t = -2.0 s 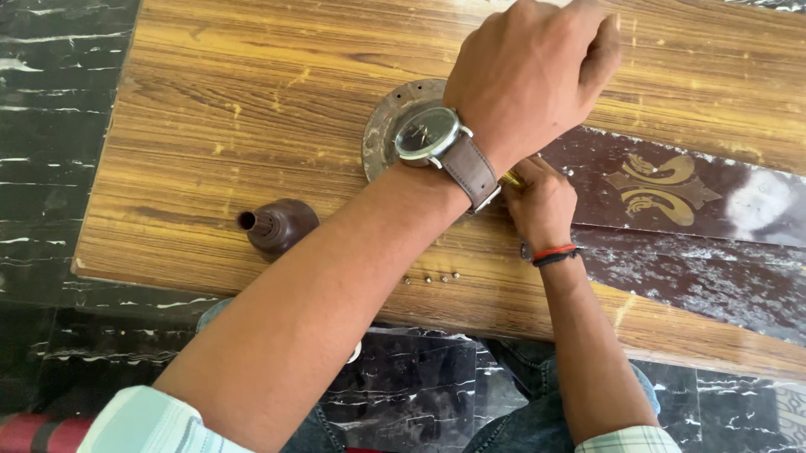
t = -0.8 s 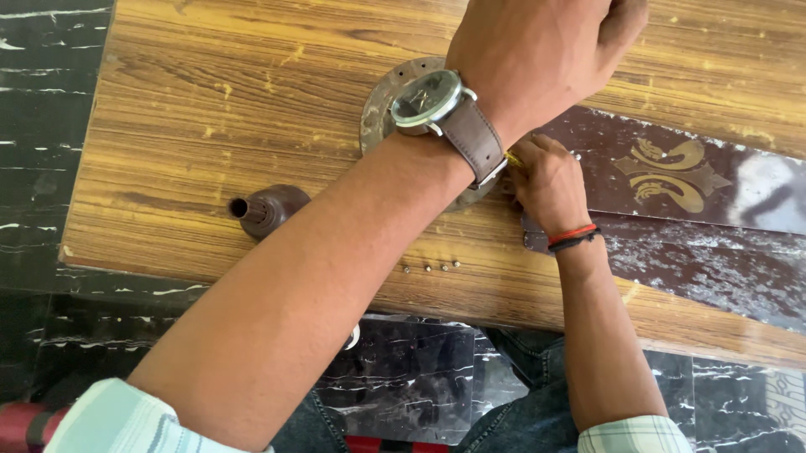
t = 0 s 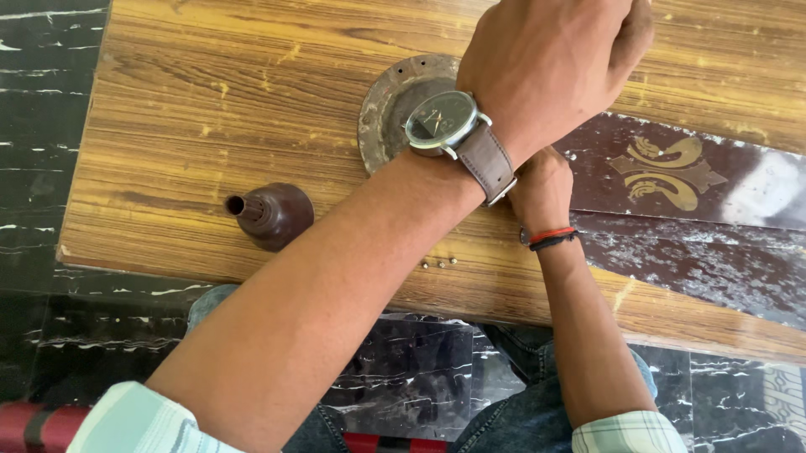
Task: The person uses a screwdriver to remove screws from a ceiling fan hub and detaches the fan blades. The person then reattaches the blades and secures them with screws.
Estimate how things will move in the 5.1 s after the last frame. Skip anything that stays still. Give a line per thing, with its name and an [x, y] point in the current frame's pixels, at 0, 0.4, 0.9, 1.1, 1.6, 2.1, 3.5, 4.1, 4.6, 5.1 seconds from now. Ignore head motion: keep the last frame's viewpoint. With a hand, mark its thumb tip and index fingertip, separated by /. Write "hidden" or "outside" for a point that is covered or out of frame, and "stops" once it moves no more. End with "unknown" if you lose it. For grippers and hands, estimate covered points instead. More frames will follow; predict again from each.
yellow screwdriver: hidden hidden [519, 167] hidden hidden hidden hidden hidden hidden [576, 141]
left hand: [641, 10]/[617, 22] [644, 2]/[612, 7] outside/[600, 7] outside/[605, 8] [588, 14]/[562, 72] [600, 20]/[572, 81] [601, 6]/[573, 73] [597, 8]/[571, 71] [600, 1]/[570, 68] outside/[565, 62]
right hand: [514, 164]/[520, 161] [515, 166]/[519, 165] [512, 162]/[516, 152] [511, 160]/[514, 148] [506, 162]/[517, 153] [508, 162]/[524, 154] [511, 163]/[522, 154] [503, 165]/[518, 152] [504, 159]/[519, 147] [564, 143]/[576, 124]

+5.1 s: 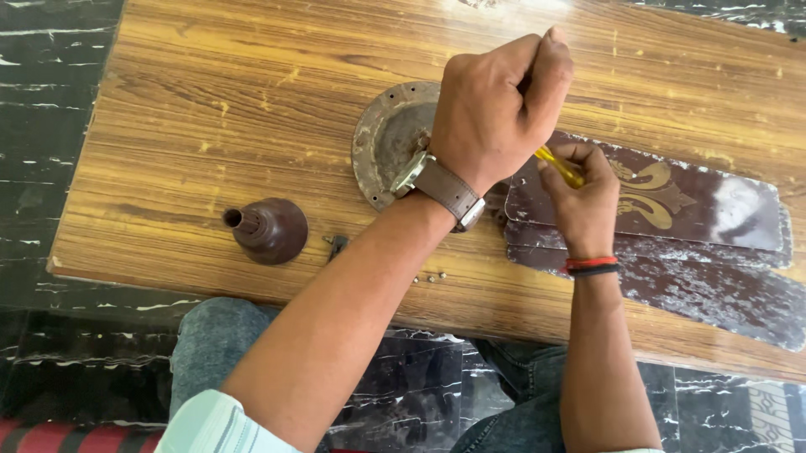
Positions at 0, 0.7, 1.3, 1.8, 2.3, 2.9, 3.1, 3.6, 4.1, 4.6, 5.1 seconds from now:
yellow screwdriver: [555, 164] [531, 175] [534, 174] [533, 174] [531, 175] [526, 173] hidden hidden hidden hidden [544, 189]
left hand: [563, 42]/[543, 96] [571, 52]/[545, 101] [578, 47]/[547, 103] [576, 44]/[547, 100] [579, 42]/[553, 95] [578, 48]/[549, 96] [574, 48]/[542, 95] [578, 40]/[550, 94] [556, 40]/[533, 92] [558, 19]/[537, 75] [555, 41]/[539, 90]
right hand: [545, 166]/[555, 148] [528, 179]/[539, 156] [522, 181]/[537, 159] [520, 182]/[537, 155] [520, 176]/[535, 151] [522, 174]/[531, 156] [513, 177]/[521, 173] [505, 184]/[513, 186] [522, 123]/[533, 126] [517, 57]/[526, 55] [569, 183]/[578, 164]

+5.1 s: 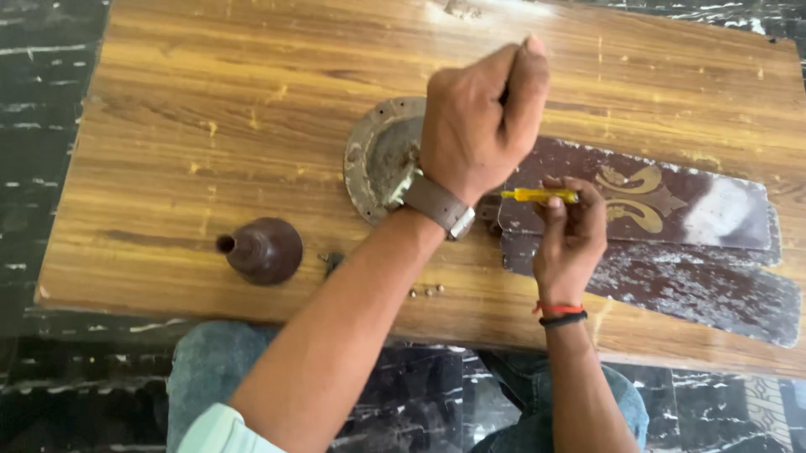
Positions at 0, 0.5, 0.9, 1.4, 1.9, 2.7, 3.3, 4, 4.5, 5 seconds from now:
yellow screwdriver: [534, 195] [522, 178] [518, 177] [508, 181] [497, 185] [495, 185] [495, 183] [496, 184] stops
left hand: [536, 55]/[523, 101] [541, 68]/[523, 114] [542, 67]/[524, 115] [553, 96]/[521, 120] [553, 101]/[514, 105] [534, 115]/[486, 131] [529, 119]/[486, 133] stops
right hand: [558, 189]/[566, 170] [518, 180]/[530, 166] [508, 183]/[526, 163] [506, 184]/[514, 166] [505, 185]/[512, 162] [503, 187]/[511, 162] [500, 187]/[507, 162] [501, 186]/[512, 161] [498, 186]/[509, 166] [499, 184]/[516, 158]

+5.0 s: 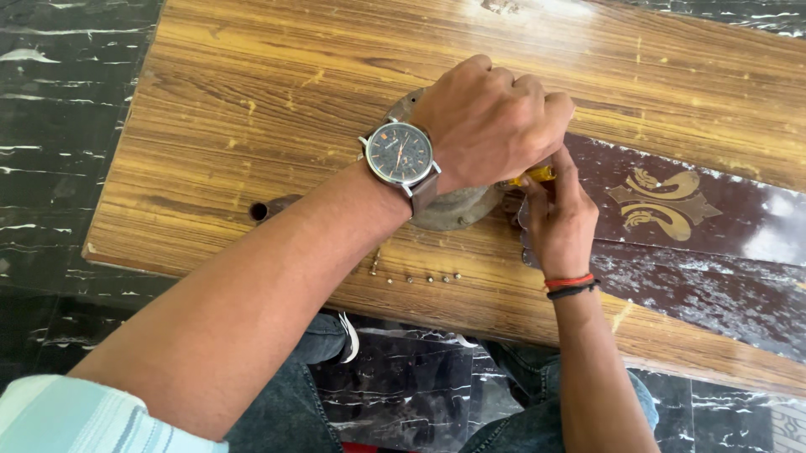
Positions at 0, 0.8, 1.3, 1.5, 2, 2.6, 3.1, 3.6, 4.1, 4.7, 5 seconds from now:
left hand: [565, 110]/[514, 122] [558, 107]/[511, 124] [554, 101]/[519, 115] [556, 104]/[516, 122] [549, 105]/[508, 123] [550, 106]/[509, 122] [554, 102]/[516, 118] [548, 100]/[509, 119] [556, 100]/[513, 117] stops
right hand: [528, 177]/[548, 150] [525, 181]/[536, 167] [524, 187]/[531, 177] [527, 184]/[534, 172] [521, 188]/[532, 177] [529, 177]/[548, 172] [521, 179]/[536, 171] [526, 179]/[542, 171] [543, 179]/[562, 162] [533, 184]/[543, 170] [531, 187]/[543, 173]

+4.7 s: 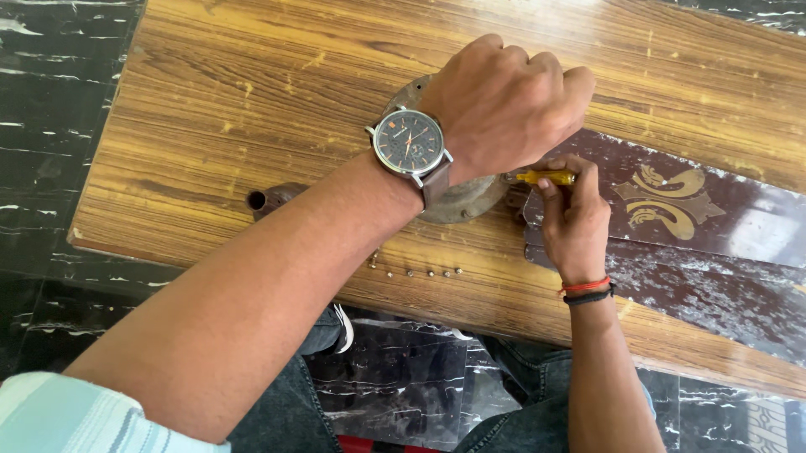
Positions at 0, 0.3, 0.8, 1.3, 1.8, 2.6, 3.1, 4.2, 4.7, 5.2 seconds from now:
yellow screwdriver: [542, 177] [542, 180] [541, 179] [548, 181] [548, 185] [534, 199] [470, 258] hidden hidden hidden
left hand: [581, 88]/[535, 104] [582, 84]/[538, 102] [591, 86]/[545, 102] [581, 86]/[537, 105] [601, 78]/[553, 95] [578, 66]/[533, 77] [576, 60]/[536, 73] [626, 33]/[597, 49] [630, 56]/[602, 51] [628, 66]/[611, 44]
right hand: [544, 177]/[556, 163] [543, 180]/[556, 166] [537, 175]/[556, 166] [542, 180]/[560, 172] [545, 180]/[563, 174] [527, 211]/[523, 197] [466, 267]/[463, 254] [528, 166]/[530, 157] [527, 156]/[538, 135] [530, 164]/[533, 156]

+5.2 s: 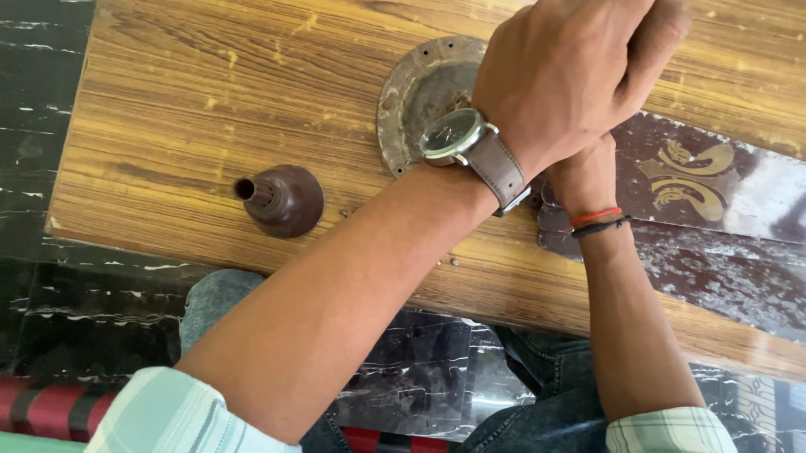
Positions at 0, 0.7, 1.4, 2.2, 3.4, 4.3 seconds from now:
left hand: [683, 25]/outside [693, 20]/[663, 8] outside outside/[606, 12] outside outside
right hand: [545, 139]/[549, 130] [541, 136]/[551, 130] [542, 134]/[545, 124] [615, 88]/[604, 87] [589, 102]/[609, 89] [586, 104]/[609, 85]

